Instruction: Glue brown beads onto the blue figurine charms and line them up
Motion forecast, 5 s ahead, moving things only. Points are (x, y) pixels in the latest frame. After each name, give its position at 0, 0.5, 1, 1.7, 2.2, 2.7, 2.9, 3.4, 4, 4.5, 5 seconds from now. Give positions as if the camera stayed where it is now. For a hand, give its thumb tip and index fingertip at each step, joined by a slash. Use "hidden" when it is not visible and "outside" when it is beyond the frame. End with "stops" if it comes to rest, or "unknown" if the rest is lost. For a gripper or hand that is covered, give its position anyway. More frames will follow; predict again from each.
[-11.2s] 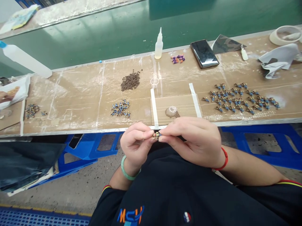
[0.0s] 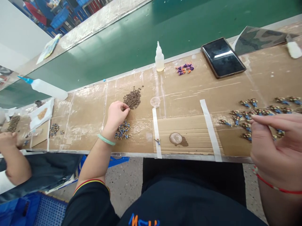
small brown bead: hidden hidden (141, 127) hidden hidden hidden (148, 143) (143, 149) (133, 139) (132, 135) (130, 135)
left hand: (128, 109)/(129, 111) (127, 113)/(127, 115) (144, 128)/(137, 130) (158, 155)/(157, 150) (153, 158)/(153, 152) (150, 150)/(152, 145) (146, 144)/(151, 142) (142, 152)/(150, 147) (130, 141)/(134, 139) (130, 136)/(134, 136) (128, 135)/(132, 135)

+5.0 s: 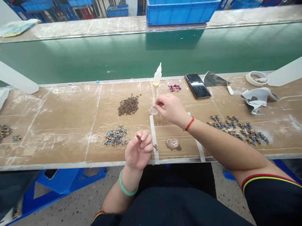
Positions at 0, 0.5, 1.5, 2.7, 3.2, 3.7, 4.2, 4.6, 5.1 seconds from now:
small brown bead: (138, 137) (139, 136) (156, 152) (168, 155) (170, 155) (171, 155) (169, 153) stops
thin toothpick applicator: hidden hidden (179, 144) (186, 161) (179, 158) (181, 163) (183, 142) (181, 142) (181, 155)
left hand: (138, 137)/(139, 138) (140, 135)/(141, 137) (158, 153)/(156, 153) (170, 157)/(168, 156) (172, 159)/(171, 155) (174, 157)/(170, 157) (172, 154)/(169, 156) stops
right hand: (154, 106)/(159, 108) (158, 104)/(163, 106) (180, 141)/(182, 144) (191, 162)/(195, 162) (186, 160)/(190, 163) (189, 167)/(192, 174) (186, 142)/(188, 147) (184, 141)/(186, 146) (189, 159)/(189, 163)

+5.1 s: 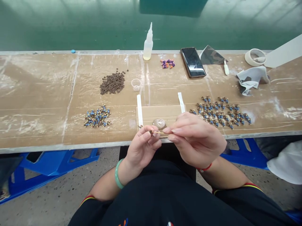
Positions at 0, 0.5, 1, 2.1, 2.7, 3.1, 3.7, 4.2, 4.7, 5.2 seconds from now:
blue and gold figurine charm: (141, 127) (141, 127) hidden hidden (120, 146) (123, 156) (123, 159) (126, 160) (130, 161) (142, 159)
small brown bead: (151, 132) (152, 132) (147, 134) (109, 136) (111, 142) (118, 154) (121, 156) (124, 157) (128, 157) (138, 157)
left hand: (153, 132)/(151, 135) (153, 132)/(152, 134) (151, 134)/(149, 136) (108, 137)/(111, 135) (109, 146)/(115, 142) (118, 158)/(122, 156) (122, 158)/(124, 157) (125, 161)/(126, 160) (129, 164)/(126, 165) (138, 163)/(137, 162)
right hand: (168, 136)/(167, 139) (167, 136)/(167, 139) (174, 100)/(177, 100) (142, 127)/(143, 128) (125, 146)/(118, 144) (129, 154)/(125, 160) (132, 155)/(128, 162) (132, 162)/(128, 173) (136, 166)/(130, 174) (149, 164)/(145, 166)

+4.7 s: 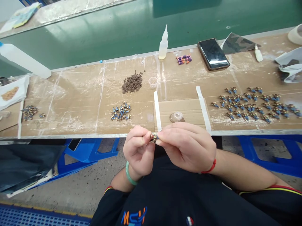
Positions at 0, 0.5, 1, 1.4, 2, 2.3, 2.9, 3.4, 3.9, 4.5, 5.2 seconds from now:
blue and gold figurine charm: (154, 137) (163, 136) (174, 135) (181, 134) (191, 130) (191, 129) (190, 130) hidden hidden hidden hidden
small brown bead: (151, 136) (160, 136) (171, 134) (178, 133) (187, 128) (187, 127) hidden hidden hidden hidden hidden
left hand: (152, 143)/(150, 143) (159, 143)/(159, 141) (167, 142)/(169, 139) (173, 141)/(177, 138) unknown
right hand: (159, 141)/(155, 146) (170, 140)/(167, 140) (182, 139)/(179, 138) (190, 139)/(185, 139) (197, 138)/(194, 138) (195, 138)/(195, 140) (196, 136)/(192, 140) (220, 96)/(212, 99) (231, 89)/(226, 88) (204, 106)/(203, 109) (204, 105)/(202, 110)

